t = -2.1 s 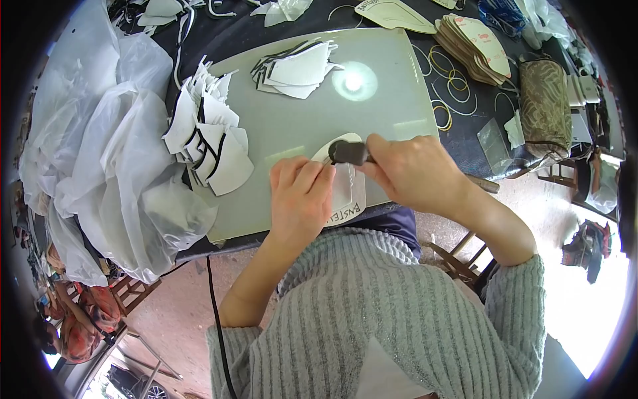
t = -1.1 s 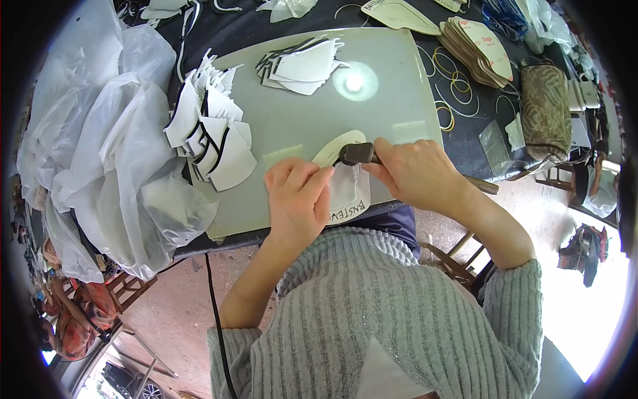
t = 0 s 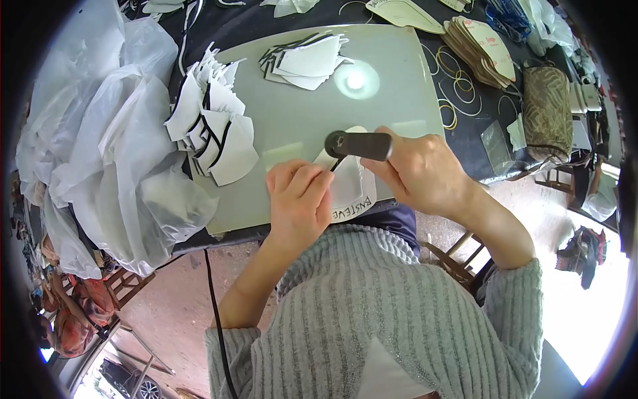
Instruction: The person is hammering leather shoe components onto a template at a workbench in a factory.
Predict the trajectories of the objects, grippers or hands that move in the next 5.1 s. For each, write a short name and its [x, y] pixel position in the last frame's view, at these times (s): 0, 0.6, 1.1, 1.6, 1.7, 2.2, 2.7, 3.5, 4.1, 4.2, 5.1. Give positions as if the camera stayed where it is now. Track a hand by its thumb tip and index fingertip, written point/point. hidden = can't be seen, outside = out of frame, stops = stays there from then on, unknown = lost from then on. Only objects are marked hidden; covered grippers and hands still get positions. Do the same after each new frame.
hammer with wooden handle: [387, 152] [380, 167] [382, 160] [373, 173] [372, 175] [365, 179] [363, 175] [369, 183] [350, 186] [351, 187] [384, 164]
cream template with handwritten label: [342, 177] [343, 178] [342, 180] [341, 178] [341, 180] [343, 181] [340, 182] stops
white leather piece with black edge: [344, 182] [343, 188] [340, 187] [336, 189] [334, 190] [329, 190] [324, 191] [328, 191] [321, 191] [319, 195] [335, 191]
left hand: [323, 182]/[331, 175] [317, 189]/[325, 183] [318, 195]/[328, 180] [321, 195]/[325, 182] [309, 201]/[315, 188] [309, 204]/[315, 191] [309, 200]/[306, 183] [310, 203]/[313, 191] [299, 196]/[300, 191] [292, 198]/[293, 195] [307, 208]/[312, 186]
right hand: [365, 167]/[389, 158] [366, 177]/[388, 168] [367, 172]/[391, 161] [357, 184]/[382, 172] [360, 186]/[384, 173] [361, 193]/[371, 174] [345, 192]/[366, 176] [362, 195]/[371, 177] [332, 193]/[358, 179] [338, 199]/[362, 187] [367, 174]/[391, 169]

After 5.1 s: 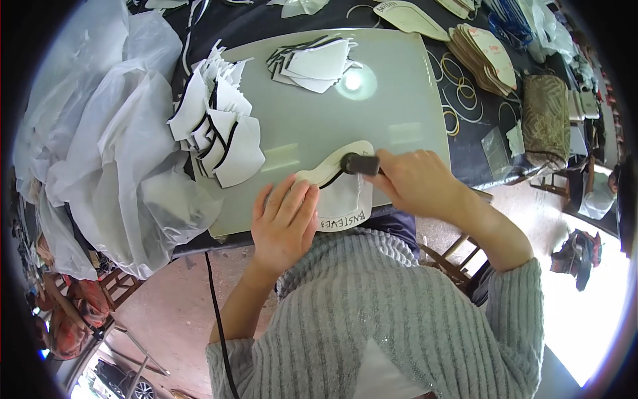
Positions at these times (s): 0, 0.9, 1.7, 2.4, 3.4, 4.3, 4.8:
hammer with wooden handle: [385, 168] [371, 138] outside [437, 113] [383, 148] [365, 145] [365, 142]
cream template with handwritten label: [338, 190] [327, 183] stops
white leather piece with black edge: [339, 195] [288, 164] [252, 166] [224, 168] stops
white leather piece with black edge: [320, 61] [320, 61] [325, 60] [310, 51] [329, 167] [333, 186] [328, 186]
left hand: [308, 212]/[313, 190] [267, 163]/[261, 178] [331, 68]/[321, 55] [302, 47]/[305, 44] [333, 178]/[324, 166] [324, 189]/[313, 166] [305, 188]/[296, 189]
right hand: [368, 177]/[392, 172] [360, 119]/[357, 141] [452, 182]/[482, 184] [426, 84]/[412, 108] [363, 151]/[371, 145] [346, 166]/[364, 147] [347, 169]/[369, 149]

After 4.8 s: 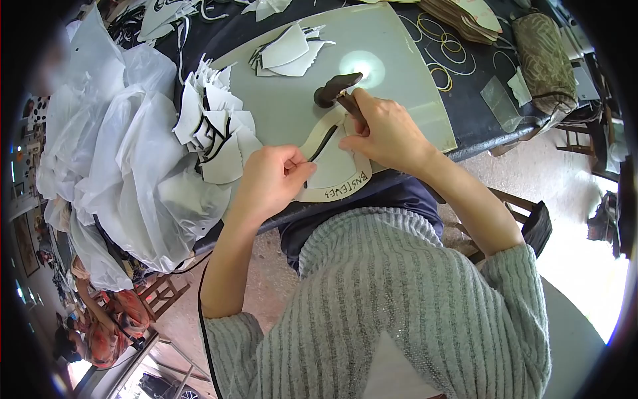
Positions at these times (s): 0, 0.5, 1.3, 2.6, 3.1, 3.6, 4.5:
hammer with wooden handle: [359, 114] [379, 98] [391, 124] [385, 116] [387, 127] stops
white leather piece with black edge: [332, 163] [336, 152] [346, 159] stops
left hand: [309, 168]/[301, 170] [351, 187]/[348, 156] [329, 145]/[331, 136] [336, 153]/[341, 135] [337, 160]/[337, 140] [336, 155]/[330, 140] [336, 165]/[337, 144]
right hand: [347, 142]/[364, 120] [362, 115]/[380, 109] [381, 137]/[399, 127] [368, 129]/[392, 119] [372, 137]/[396, 126] [374, 137]/[398, 129] [374, 139]/[399, 131]

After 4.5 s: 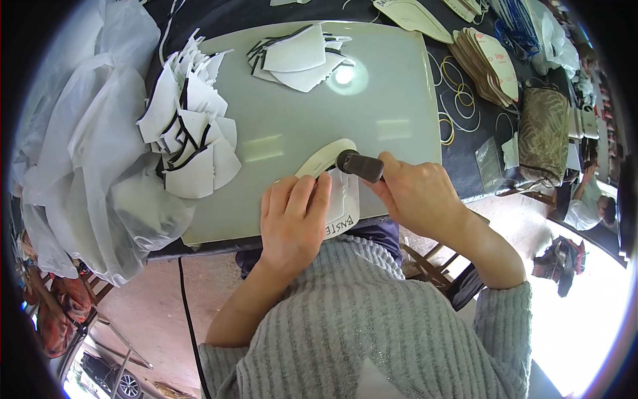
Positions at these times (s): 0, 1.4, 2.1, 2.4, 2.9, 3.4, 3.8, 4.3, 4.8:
left hand: [318, 198]/[325, 177] [315, 191]/[320, 178] [325, 169]/[323, 166] [322, 184]/[327, 174] [319, 198]/[329, 175] [317, 186]/[321, 172] [316, 195]/[324, 180] [318, 199]/[323, 179] [318, 179]/[317, 173]

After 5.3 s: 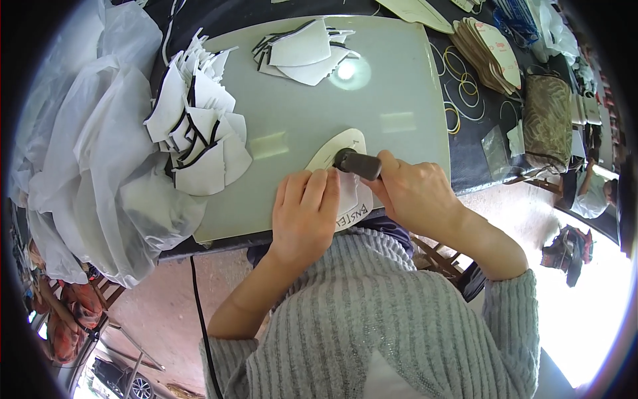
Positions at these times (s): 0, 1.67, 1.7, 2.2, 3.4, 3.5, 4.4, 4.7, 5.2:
hammer with wooden handle: [385, 172] [388, 188] [375, 185] [380, 181] [353, 198] [353, 199] [401, 156] [394, 166] [395, 165]
white leather piece with black edge: [345, 189] [339, 195] [339, 194] [339, 196] [334, 195] [334, 195] [333, 196] [344, 193] [341, 193]
left hand: [329, 196]/[331, 171] [316, 202]/[321, 190] [316, 201]/[321, 190] [309, 207]/[319, 193] [305, 213]/[299, 206] [305, 211]/[297, 206] [302, 195]/[297, 187] [332, 172]/[329, 170] [331, 163]/[320, 166]
right hand: [372, 186]/[391, 179] [357, 193]/[384, 183] [356, 194]/[383, 184] [362, 192]/[388, 181] [338, 212]/[363, 195] [337, 210]/[361, 194] [381, 159]/[393, 156] [375, 173]/[399, 173] [374, 172]/[396, 172]

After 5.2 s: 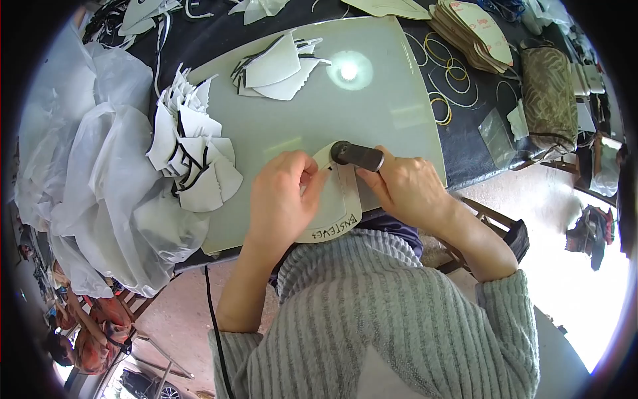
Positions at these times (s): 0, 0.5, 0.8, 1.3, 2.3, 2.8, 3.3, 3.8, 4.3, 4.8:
hammer with wooden handle: [382, 164] [372, 179] [355, 167] [356, 162] [367, 144] [372, 130] [371, 134] [368, 133] [365, 146] [364, 144]
white leather piece with black edge: [329, 199] [317, 203] [317, 203] [327, 190] [230, 139] [225, 140] [230, 166] [198, 141] [184, 174] [184, 174]
white leather piece with black edge: [274, 63] [274, 63] [274, 63] [274, 63] [274, 63] [274, 63] [274, 63] [274, 63] [275, 56] [329, 161]
pile of white black-edged leather pieces: [191, 143] [191, 143] [191, 143] [191, 143] [191, 143] [191, 143] [195, 136] [183, 126] [178, 139] [178, 139]
left hand: [318, 170]/[307, 174] [271, 177]/[266, 175] [307, 219]/[290, 210] [335, 187]/[309, 190] [247, 156]/[239, 160] [233, 136]/[219, 107] [232, 187]/[196, 166] [185, 160]/[157, 161] [278, 64]/[271, 54] [337, 162]/[337, 139]
right hand: [360, 174]/[384, 171] [353, 182]/[379, 174] [333, 177]/[361, 169] [333, 136]/[334, 150] [341, 111]/[344, 141] [348, 114]/[351, 129] [348, 118]/[353, 132] [345, 116]/[350, 132] [337, 120]/[345, 137] [332, 126]/[343, 127]

